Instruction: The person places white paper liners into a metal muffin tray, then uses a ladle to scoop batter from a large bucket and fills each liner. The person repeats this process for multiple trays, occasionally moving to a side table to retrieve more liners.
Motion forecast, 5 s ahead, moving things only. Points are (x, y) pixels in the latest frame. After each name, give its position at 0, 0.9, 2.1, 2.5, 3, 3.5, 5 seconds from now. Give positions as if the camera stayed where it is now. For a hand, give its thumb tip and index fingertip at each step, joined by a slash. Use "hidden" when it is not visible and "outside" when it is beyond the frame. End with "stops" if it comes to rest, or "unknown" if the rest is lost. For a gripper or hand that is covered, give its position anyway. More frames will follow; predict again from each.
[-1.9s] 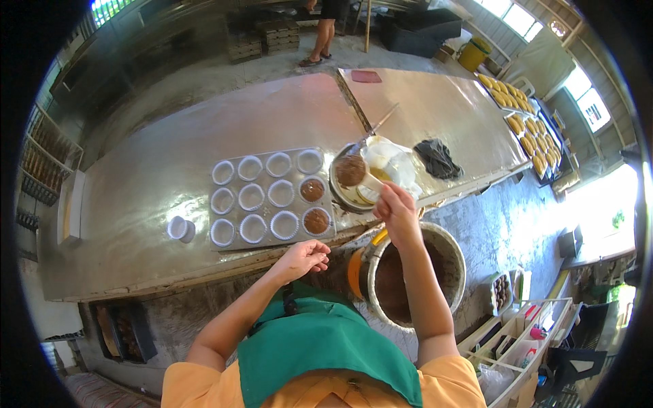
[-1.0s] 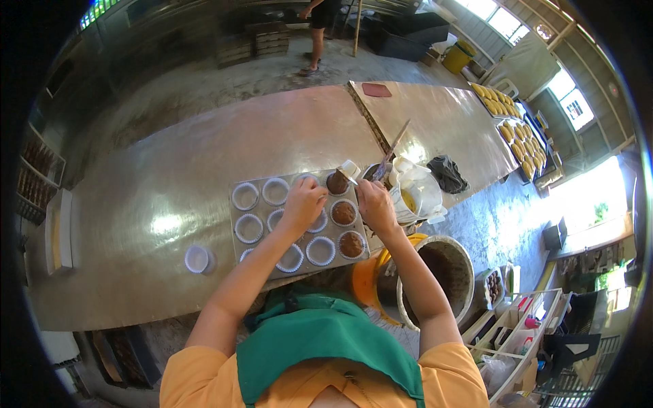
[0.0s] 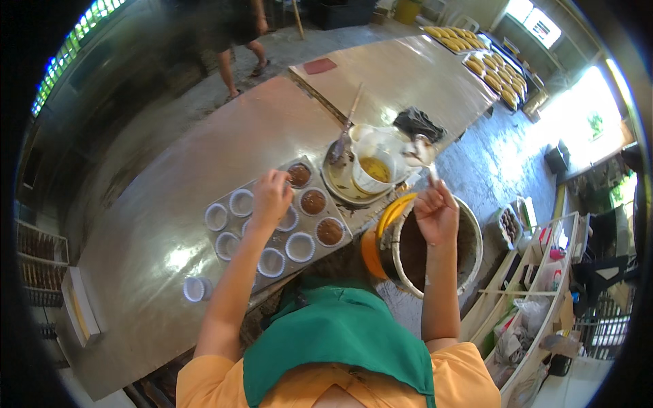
white plastic measuring scoop: (421, 153) (389, 274) (392, 219) (305, 240) (304, 240) (314, 236) (394, 279)
left hand: (288, 186)/(288, 179) (383, 260)/(382, 260) (353, 261)/(352, 256) (303, 265)/(301, 260) (299, 260)/(298, 256) (291, 262)/(290, 258) (382, 262)/(384, 262)
right hand: (442, 182)/(441, 189) (392, 275)/(391, 274) (419, 220)/(417, 227) (323, 246)/(324, 243) (322, 257)/(324, 255) (332, 243)/(332, 241) (399, 276)/(399, 279)

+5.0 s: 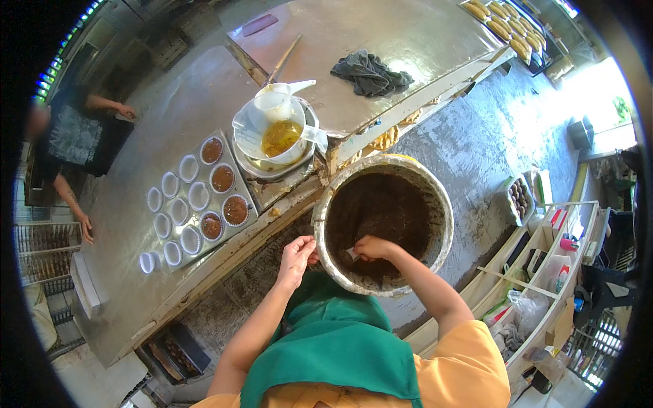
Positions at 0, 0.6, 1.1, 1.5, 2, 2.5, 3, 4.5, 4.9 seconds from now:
white plastic measuring scoop: (349, 255) (340, 248) (318, 210) (190, 195) (183, 191) (194, 195) (200, 183) (350, 245) (337, 244)
left hand: (314, 241)/(319, 240) (314, 239)/(319, 239) (280, 244)/(286, 238) (200, 229)/(198, 224) (204, 205)/(203, 200) (201, 207)/(201, 206) (181, 220)/(178, 213) (315, 246)/(321, 251) (316, 245)/(321, 249)
right hand: (355, 253)/(356, 255) (359, 246)/(357, 253) (347, 208)/(345, 216) (198, 197)/(203, 194) (192, 204)/(197, 199) (203, 208)/(204, 204) (215, 185)/(217, 190) (360, 239)/(359, 242) (353, 241)/(350, 245)

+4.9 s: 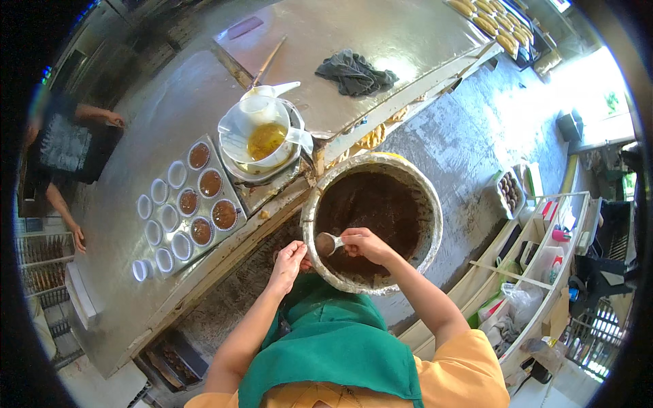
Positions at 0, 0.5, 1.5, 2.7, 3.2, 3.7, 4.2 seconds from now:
white plastic measuring scoop: (326, 244) (304, 203) (160, 168) (175, 163) (167, 149) (364, 193) (341, 227)
left hand: (306, 246)/(311, 250) (269, 244)/(278, 242) (179, 185)/(180, 182) (171, 205)/(170, 202) (188, 212)/(186, 207) (298, 240)/(299, 233) (306, 238)/(309, 237)
right hand: (342, 240)/(340, 244) (330, 201)/(329, 205) (168, 173)/(170, 168) (184, 172)/(186, 170) (186, 145)/(190, 152) (374, 199)/(371, 202) (343, 231)/(342, 231)

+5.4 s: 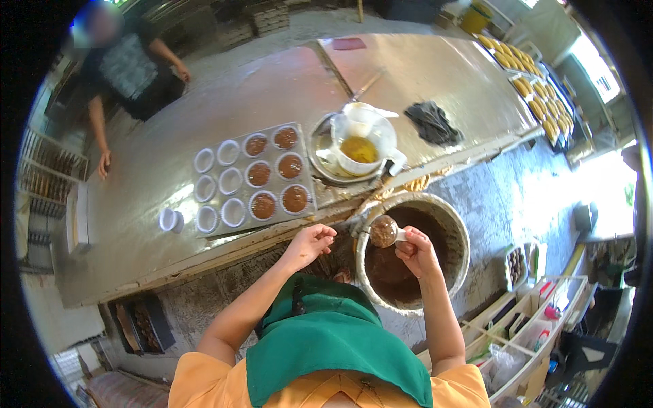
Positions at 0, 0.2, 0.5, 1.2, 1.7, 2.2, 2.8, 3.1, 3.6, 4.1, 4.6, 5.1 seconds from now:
white plastic measuring scoop: (385, 232) (324, 203) (233, 204) (226, 206) (231, 207) (244, 201) (252, 196) (258, 198) (389, 200) (401, 230) (369, 266) (371, 257)
left hand: (331, 239)/(333, 235) (282, 229)/(282, 224) (232, 228)/(229, 221) (235, 225)/(234, 221) (234, 227)/(234, 223) (226, 218)/(224, 213) (234, 206)/(232, 206) (234, 205)/(232, 204) (233, 195)/(234, 182) (355, 241)/(354, 244) stops
right hand: (408, 232)/(406, 236) (354, 203)/(352, 208) (246, 210)/(250, 207) (238, 220)/(236, 218) (242, 226)/(238, 220) (260, 205)/(262, 209) (274, 199)/(277, 212) (279, 202)/(285, 216) (401, 221)/(398, 235) (395, 239)/(395, 237) (378, 264)/(377, 267) (391, 258)/(389, 260)

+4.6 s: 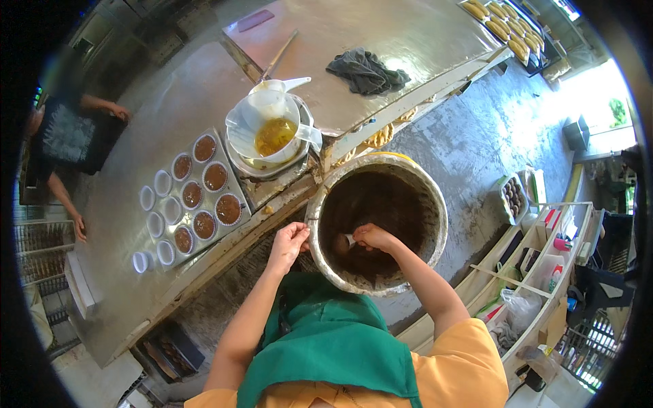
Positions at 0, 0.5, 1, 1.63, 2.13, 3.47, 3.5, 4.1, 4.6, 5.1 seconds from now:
white plastic measuring scoop: (343, 244) (335, 239) (294, 186) (160, 206) (158, 208) (180, 198) (180, 198) (171, 207) (177, 197) (366, 207)
left hand: (308, 230)/(310, 231) (309, 227)/(312, 228) (267, 233)/(271, 228) (170, 211)/(167, 211) (179, 205)/(177, 207) (188, 220)/(185, 219) (188, 219)/(185, 218) (170, 227)/(166, 225) (168, 229)/(165, 224) (277, 251)/(280, 240)
right hand: (352, 239)/(352, 243) (357, 234)/(355, 237) (329, 187)/(330, 196) (170, 213)/(173, 210) (171, 222)/(167, 217) (190, 202)/(190, 205) (190, 202)/(190, 205) (177, 217)/(181, 213) (198, 203)/(205, 215) (377, 216)/(374, 217)

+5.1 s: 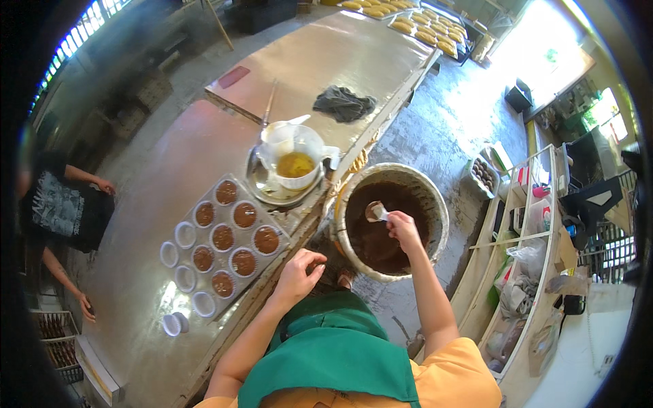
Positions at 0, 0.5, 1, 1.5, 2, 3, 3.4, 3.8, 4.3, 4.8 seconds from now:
white plastic measuring scoop: (375, 212) (355, 230) (354, 245) (365, 246) (274, 202) (174, 227) (170, 225) (169, 227) (169, 227) (181, 232)
left hand: (320, 266)/(320, 256) (336, 240)/(336, 241) (334, 239)/(334, 240) (334, 239)/(334, 237) (264, 268)/(266, 261) (194, 242)/(194, 239) (194, 242)/(194, 240) (195, 243)/(193, 240) (199, 242)/(198, 240) (188, 250)/(186, 249)
right hand: (387, 216)/(385, 218) (359, 240)/(357, 237) (356, 248)/(357, 249) (382, 237)/(383, 238) (302, 191)/(308, 198) (179, 230)/(183, 224) (181, 232)/(180, 226) (180, 236)/(182, 232) (180, 237)/(181, 232) (192, 241)/(191, 237)

